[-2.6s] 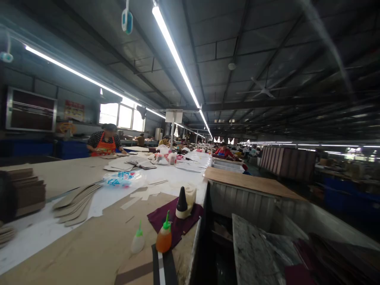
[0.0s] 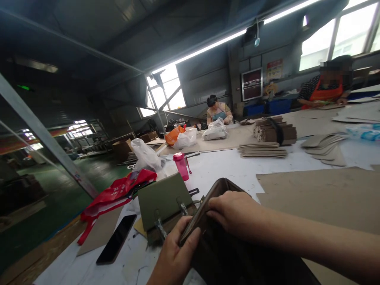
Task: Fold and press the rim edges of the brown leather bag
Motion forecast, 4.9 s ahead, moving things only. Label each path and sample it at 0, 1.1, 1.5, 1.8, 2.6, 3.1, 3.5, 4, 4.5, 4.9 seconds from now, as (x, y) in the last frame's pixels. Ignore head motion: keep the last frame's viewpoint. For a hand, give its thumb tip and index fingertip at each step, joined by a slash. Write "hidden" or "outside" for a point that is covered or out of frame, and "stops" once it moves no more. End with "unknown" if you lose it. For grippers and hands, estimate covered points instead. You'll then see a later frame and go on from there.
brown leather bag: (229, 247) (242, 240) (246, 240) (250, 241) (254, 244) (258, 245) (265, 247) (273, 248) stops
left hand: (200, 230)/(202, 221) (214, 224)/(218, 212) (218, 227)/(217, 216) (219, 225)/(217, 213) (222, 225)/(217, 215) (226, 227)/(225, 217) (235, 230)/(236, 225) (241, 225)/(239, 215) (240, 220)/(237, 215) (246, 220)/(242, 233)
right hand: (211, 212)/(212, 214) (233, 207)/(234, 208) (232, 206)/(233, 205) (233, 208)/(232, 206) (236, 207)/(236, 205) (238, 206)/(238, 204) (244, 207)/(243, 199) (248, 205)/(244, 203) stops

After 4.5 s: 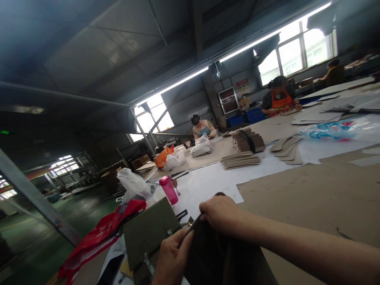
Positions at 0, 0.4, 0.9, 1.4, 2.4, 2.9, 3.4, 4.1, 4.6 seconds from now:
brown leather bag: (224, 252) (223, 253) (222, 253) (232, 267) (213, 271) (213, 269) (212, 265) (217, 261) (220, 262)
left hand: (196, 232)/(200, 228) (199, 230)/(202, 244) (203, 226)/(196, 238) (189, 244)/(189, 259) (191, 254)/(204, 249) (195, 249)/(207, 240) (195, 251)/(205, 247) (196, 254)/(205, 255) (202, 253)/(212, 247)
right hand: (204, 218)/(205, 216) (205, 219)/(205, 216) (213, 224)/(202, 206) (253, 228)/(252, 233) (216, 239)/(209, 215) (209, 223)/(213, 225) (212, 222)/(203, 211) (211, 223)/(210, 225) (211, 224)/(213, 228)

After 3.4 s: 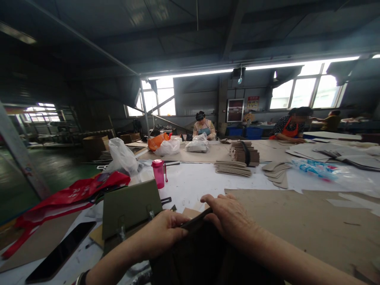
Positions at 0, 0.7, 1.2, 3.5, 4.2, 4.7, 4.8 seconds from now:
brown leather bag: (207, 255) (212, 253) (215, 255) (266, 283) (233, 270) (236, 265) (236, 264)
left hand: (195, 238)/(204, 237) (196, 241)/(203, 244) (202, 243)/(209, 239) (232, 244)/(236, 240) (227, 237)/(231, 238) (227, 237)/(230, 242) (229, 238)/(232, 239)
right hand: (211, 216)/(203, 203) (210, 217)/(207, 218) (210, 218)/(211, 221) (249, 251)/(244, 236) (223, 221)/(224, 224) (222, 217)/(224, 220) (222, 218)/(223, 220)

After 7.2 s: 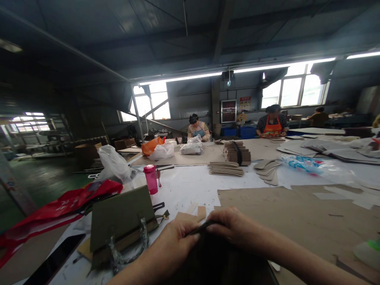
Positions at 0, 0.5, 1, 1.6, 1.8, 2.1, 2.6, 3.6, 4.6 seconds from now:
brown leather bag: (217, 259) (217, 260) (213, 261) (217, 271) (233, 273) (224, 264) (224, 268) (224, 260) (227, 262)
left hand: (206, 237)/(212, 246) (206, 239)/(213, 250) (209, 235)/(212, 241) (207, 236)/(210, 246) (201, 244)/(207, 257) (195, 236)/(198, 249) (195, 234)/(199, 245) (194, 232)/(198, 243) (199, 233)/(200, 243)
right hand: (211, 229)/(208, 232) (210, 228)/(207, 233) (211, 230)/(210, 236) (257, 265)/(255, 278) (247, 242)/(244, 251) (230, 214)/(220, 209) (217, 226)/(209, 222) (216, 228)/(210, 226) (220, 226)/(213, 211)

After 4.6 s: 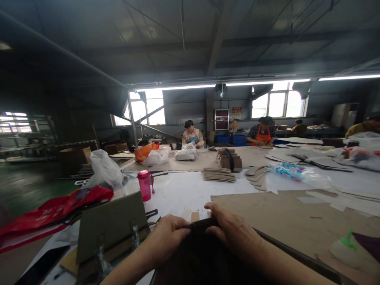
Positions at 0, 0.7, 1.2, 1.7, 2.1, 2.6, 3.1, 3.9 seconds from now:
brown leather bag: (218, 260) (216, 256) (214, 254) (215, 252) (214, 250) (215, 252) (225, 253) (212, 244)
left hand: (193, 233)/(194, 243) (194, 230)/(196, 238) (195, 229)/(198, 235) (194, 226)/(201, 229) (196, 222)/(198, 231) (190, 223)/(195, 228) (195, 220)/(199, 226) (192, 221)/(198, 226)
right hand: (213, 227)/(206, 213) (212, 223)/(208, 224) (211, 223)/(209, 224) (205, 222)/(206, 223) (197, 220)/(205, 224) (218, 220)/(212, 212) (228, 221)/(229, 230) (212, 218)/(211, 221)

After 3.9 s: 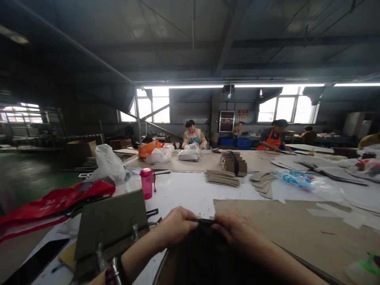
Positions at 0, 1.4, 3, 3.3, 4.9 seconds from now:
brown leather bag: (218, 257) (220, 284) outside outside (231, 275)
left hand: (197, 228)/(203, 235) (200, 214)/(200, 224) (201, 217)/(212, 238) (200, 218)/(217, 245) (205, 235)/(218, 231)
right hand: (218, 227)/(217, 230) (204, 217)/(208, 227) (264, 283)/outside (252, 275)/outside (257, 273)/(254, 267)

